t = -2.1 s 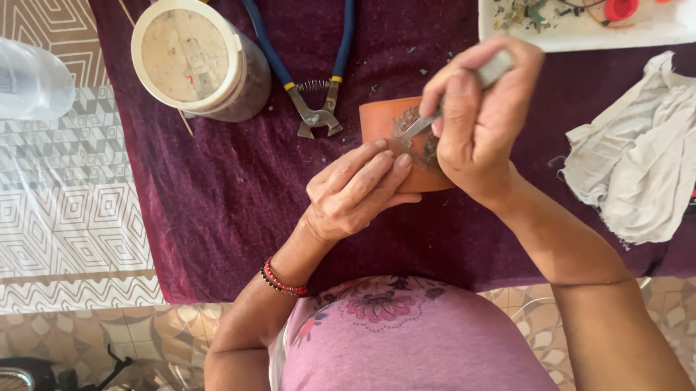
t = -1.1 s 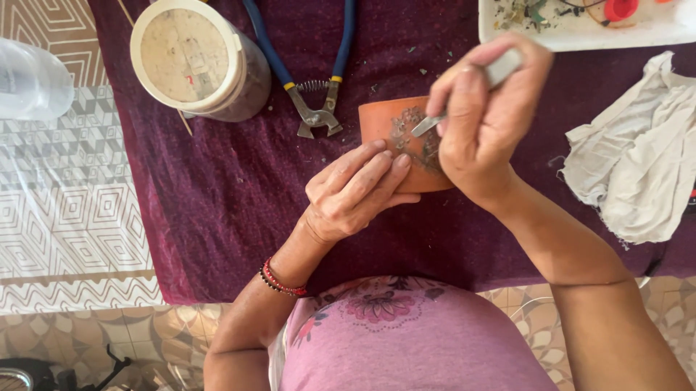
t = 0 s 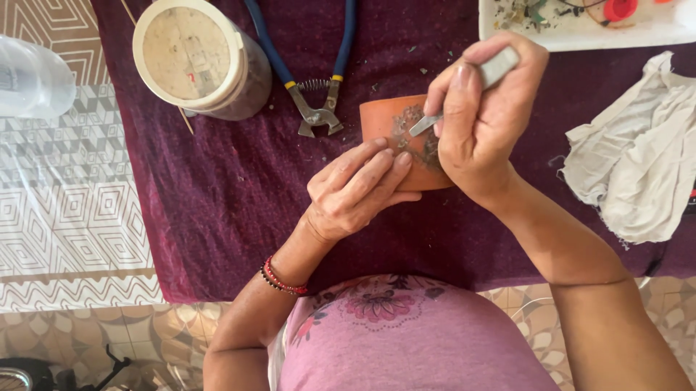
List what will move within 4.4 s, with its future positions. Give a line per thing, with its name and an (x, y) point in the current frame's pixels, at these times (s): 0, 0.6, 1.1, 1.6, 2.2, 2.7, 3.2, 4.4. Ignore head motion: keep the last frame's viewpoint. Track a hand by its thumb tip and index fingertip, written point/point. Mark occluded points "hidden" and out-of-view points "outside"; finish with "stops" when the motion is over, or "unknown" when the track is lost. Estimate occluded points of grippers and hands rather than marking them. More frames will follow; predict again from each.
terracotta pot with gray decoration: (407, 142) (406, 142) (408, 142) (411, 145) (412, 144) (424, 146) (424, 146) (403, 153)
flat metal tweezers: (462, 92) (437, 105) (478, 73) (483, 61) (483, 55) (578, 40) (635, 31) (461, 81)
left hand: (420, 187)/(403, 160) (420, 187)/(404, 160) (407, 194)/(393, 156) (394, 150)/(399, 145) (404, 177)/(394, 172) unknown
right hand: (467, 65)/(473, 61) (435, 83)/(441, 76) (491, 41)/(485, 43) (503, 18)/(490, 16) (507, 5)/(490, 23) outside/(593, 25) (682, 22)/(664, 25) (479, 34)/(466, 38)

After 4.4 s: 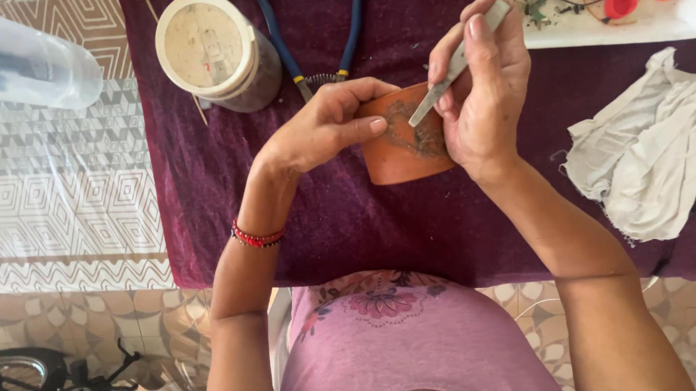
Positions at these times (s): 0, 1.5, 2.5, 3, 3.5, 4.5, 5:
terracotta pot with gray decoration: (405, 135) (421, 117) (419, 104) stops
flat metal tweezers: (459, 62) (490, 34) (457, 65) (451, 78) (466, 64) (469, 55) (452, 69)
left hand: (387, 126)/(410, 98) (393, 135)/(395, 92) (414, 142)/(392, 96) (414, 142)/(391, 100) (414, 141)/(394, 100) (415, 138)/(396, 102) (415, 141)/(397, 105)
right hand: (474, 16)/(463, 21) outside/(506, 5) (442, 50)/(462, 40) (436, 64)/(456, 59) (451, 51)/(464, 42) (456, 42)/(475, 42) (433, 61)/(451, 53)

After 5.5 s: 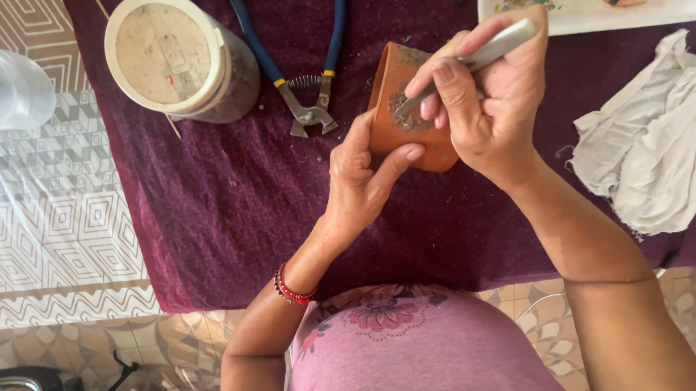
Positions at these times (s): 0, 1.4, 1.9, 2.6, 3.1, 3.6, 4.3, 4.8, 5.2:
flat metal tweezers: (463, 68) (458, 82) (454, 91) (483, 82) (454, 99) (460, 98) (452, 104) (454, 109) (459, 101)
right hand: (442, 56)/(471, 51) (433, 71)/(459, 64) (427, 75)/(457, 69) (469, 59)/(492, 66) (436, 79)/(460, 79) (442, 82)/(467, 84) (428, 91)/(457, 88) (431, 94)/(459, 95) (434, 86)/(463, 88)

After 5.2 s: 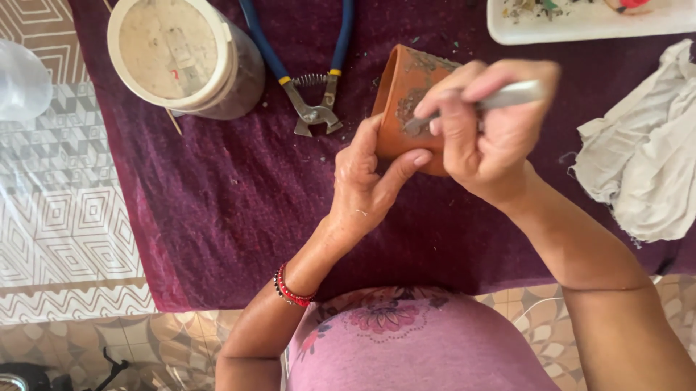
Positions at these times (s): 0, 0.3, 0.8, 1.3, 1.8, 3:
flat metal tweezers: (472, 106) (464, 109) (473, 102) (471, 105) (467, 110) (489, 88)
right hand: (447, 90)/(477, 93) (436, 94)/(466, 94) (451, 86)/(485, 90) (449, 89)/(485, 94) (439, 92)/(473, 95) (469, 68)/(496, 75)

